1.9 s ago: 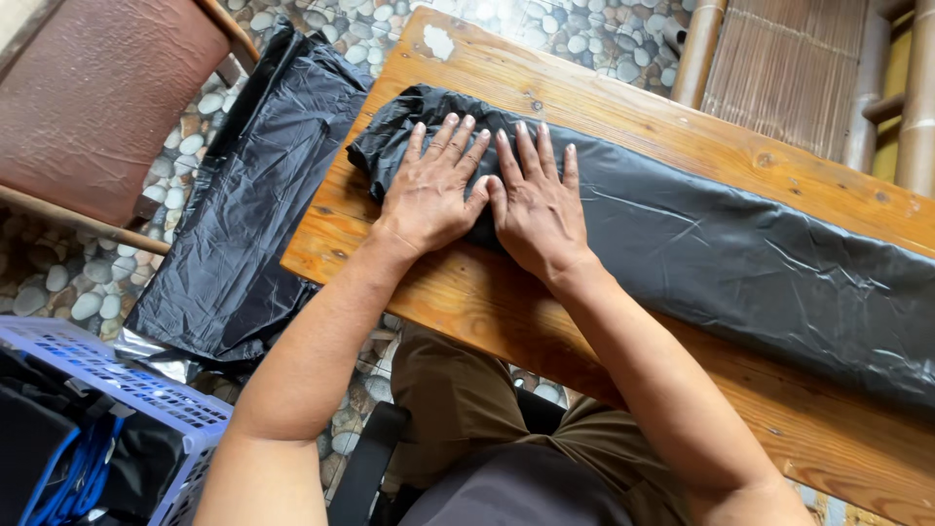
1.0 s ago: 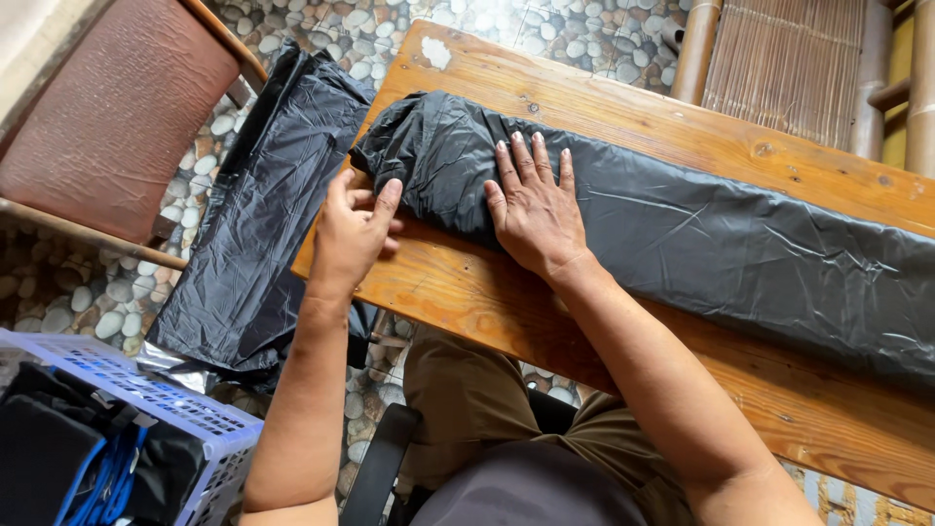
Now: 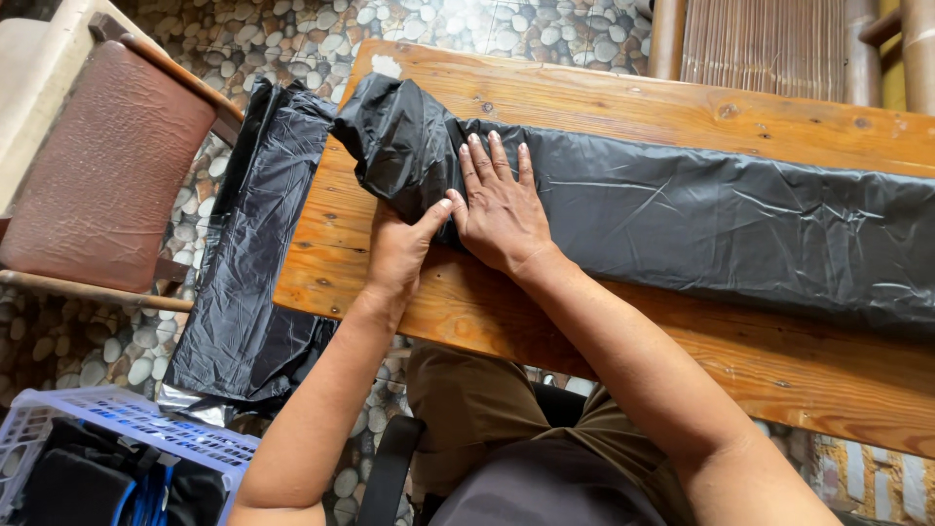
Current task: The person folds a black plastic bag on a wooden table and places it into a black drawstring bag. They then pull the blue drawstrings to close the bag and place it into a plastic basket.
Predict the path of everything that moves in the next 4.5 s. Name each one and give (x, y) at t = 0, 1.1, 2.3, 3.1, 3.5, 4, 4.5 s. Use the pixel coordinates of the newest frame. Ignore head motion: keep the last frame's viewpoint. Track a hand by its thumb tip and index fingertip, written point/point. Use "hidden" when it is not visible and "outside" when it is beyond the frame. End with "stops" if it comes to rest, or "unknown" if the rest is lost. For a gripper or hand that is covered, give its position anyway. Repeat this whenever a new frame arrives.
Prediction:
folded black plastic bag: (643, 215) (713, 229) (745, 229) stops
left hand: (456, 191)/(426, 165) (464, 223)/(491, 184) (551, 208)/(533, 160) (553, 207)/(534, 158) (537, 212)/(534, 159) (529, 201)/(538, 153) (493, 219)/(453, 191)
right hand: (447, 196)/(463, 151) (517, 161)/(514, 102) (551, 203)/(544, 154) (576, 157)/(603, 107) (529, 167)/(553, 136) (518, 171)/(541, 125) (525, 169)/(541, 136)

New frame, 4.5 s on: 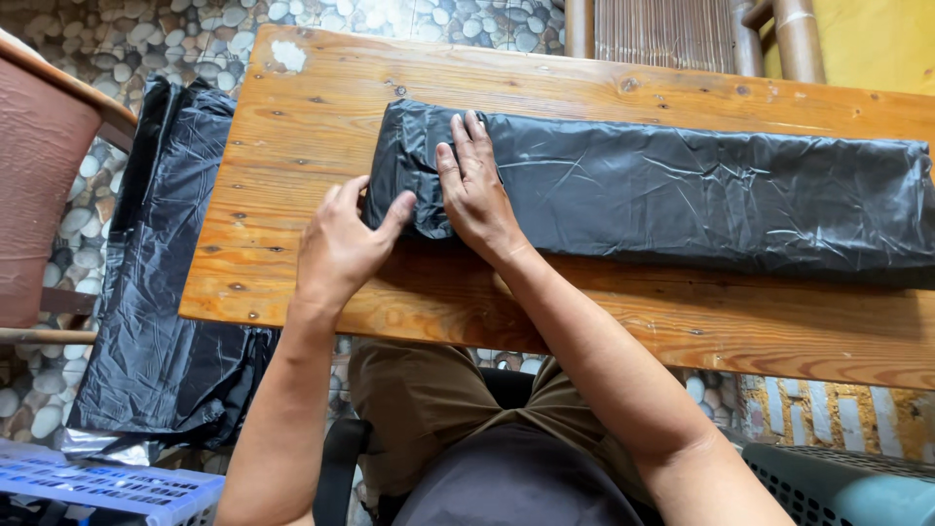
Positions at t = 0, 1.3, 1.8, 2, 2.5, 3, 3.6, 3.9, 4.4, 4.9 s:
folded black plastic bag: (650, 190) (678, 191) (696, 191) (706, 190) (703, 205) (678, 210) (673, 206) (671, 206) (670, 205) (652, 209)
left hand: (411, 203)/(370, 180) (477, 212)/(442, 146) (513, 233)/(551, 169) (536, 257)/(537, 168) (526, 259)/(534, 198) (561, 185)/(554, 143) (566, 192)/(551, 151) (567, 195)/(556, 154) (565, 195)/(563, 148) (560, 206)/(618, 191)
right hand: (439, 151)/(452, 117) (493, 146)/(482, 119) (580, 134)/(573, 127) (596, 141)/(591, 117) (586, 197)/(576, 147) (577, 185)/(579, 142) (563, 206)/(570, 169) (564, 216)/(571, 178) (588, 217)/(604, 173) (848, 287)/(850, 300)

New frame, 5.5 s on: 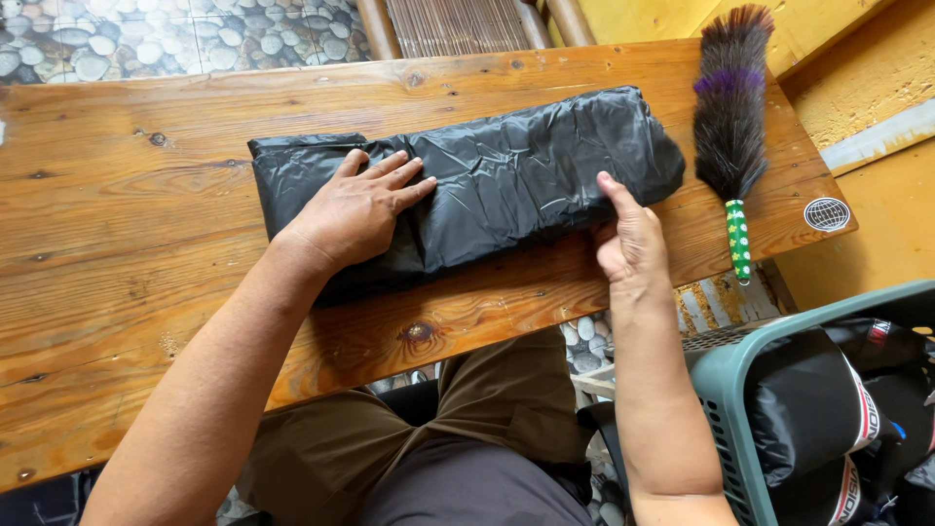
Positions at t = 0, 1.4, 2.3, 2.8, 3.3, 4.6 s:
folded black plastic bag: (465, 190) (421, 199) (474, 191) (464, 193) (468, 193) (505, 169)
left hand: (383, 211)/(433, 184) (388, 215)/(436, 188) (390, 214)/(369, 125) (379, 209)/(350, 125) (378, 212)/(324, 141) (422, 192)/(353, 125)
right hand: (599, 174)/(607, 183) (533, 235)/(518, 174) (544, 211)/(553, 177) (414, 298)/(399, 247) (522, 247)/(518, 222) (396, 266)/(437, 190)

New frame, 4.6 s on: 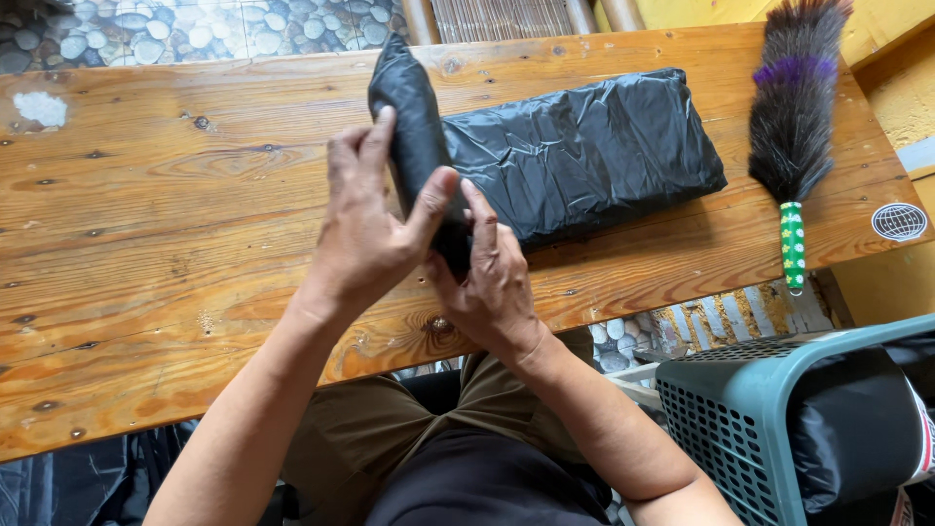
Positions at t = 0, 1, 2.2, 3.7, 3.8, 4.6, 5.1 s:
folded black plastic bag: (541, 161) (495, 165) (488, 169) (453, 175) stops
left hand: (453, 182)/(387, 111) (345, 248)/(341, 197) (441, 216)/(445, 180) (446, 215)/(451, 181) (443, 216)/(447, 186) (490, 225)/(528, 184) (489, 226)/(528, 186)
right hand: (424, 256)/(469, 180) (382, 285)/(381, 221) (652, 131)/(659, 140) (597, 153)/(588, 74) (586, 156)/(558, 104) (586, 139)/(571, 101) (581, 156)/(616, 136)

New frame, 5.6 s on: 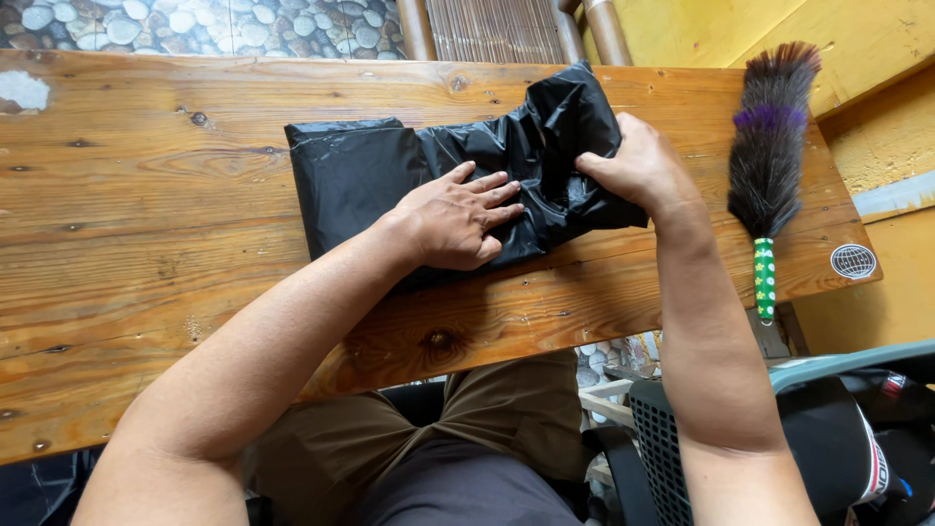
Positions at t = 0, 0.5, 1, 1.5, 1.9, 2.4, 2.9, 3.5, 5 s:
folded black plastic bag: (465, 187) (420, 180) (407, 180) (416, 204) (415, 205) (402, 208) (403, 212) (412, 208) (325, 210)
left hand: (488, 242)/(522, 209) (507, 244)/(495, 224) (496, 223)/(462, 247) (402, 91)/(421, 117) (459, 155)/(449, 141) (449, 207)/(427, 175) (455, 213)/(444, 155) (450, 217)/(437, 149) (294, 171)/(258, 185)
right hand: (575, 161)/(598, 148) (521, 160)/(538, 128) (516, 163)/(523, 134) (422, 203)/(465, 181) (420, 227)/(441, 200) (477, 193)/(471, 143) (469, 212)/(471, 162) (507, 219)/(548, 185) (383, 290)/(325, 245)

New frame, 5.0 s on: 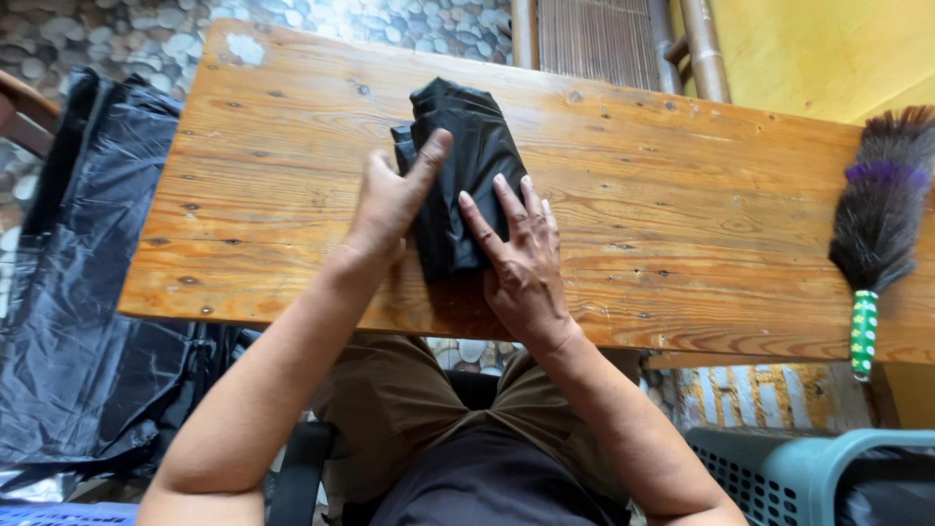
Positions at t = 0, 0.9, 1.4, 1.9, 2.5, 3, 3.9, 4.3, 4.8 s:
folded black plastic bag: (462, 178) (510, 193) (519, 195) (533, 215) (515, 209) (521, 214) (560, 225) (542, 245) (519, 246)
left hand: (451, 139)/(406, 154) (474, 134)/(466, 151) (496, 196)/(473, 162) (502, 198)/(476, 179) (486, 185)/(466, 170) (494, 188)/(469, 183) (499, 200)/(454, 169) (486, 195)/(470, 194) (476, 196)/(456, 214)
right hand: (491, 257)/(461, 202) (514, 256)/(532, 228) (537, 244)/(562, 202) (548, 234)/(573, 189) (527, 238)/(550, 205) (501, 226)/(539, 139) (609, 219)/(629, 213) (591, 232)/(605, 230) (565, 247)/(592, 189)

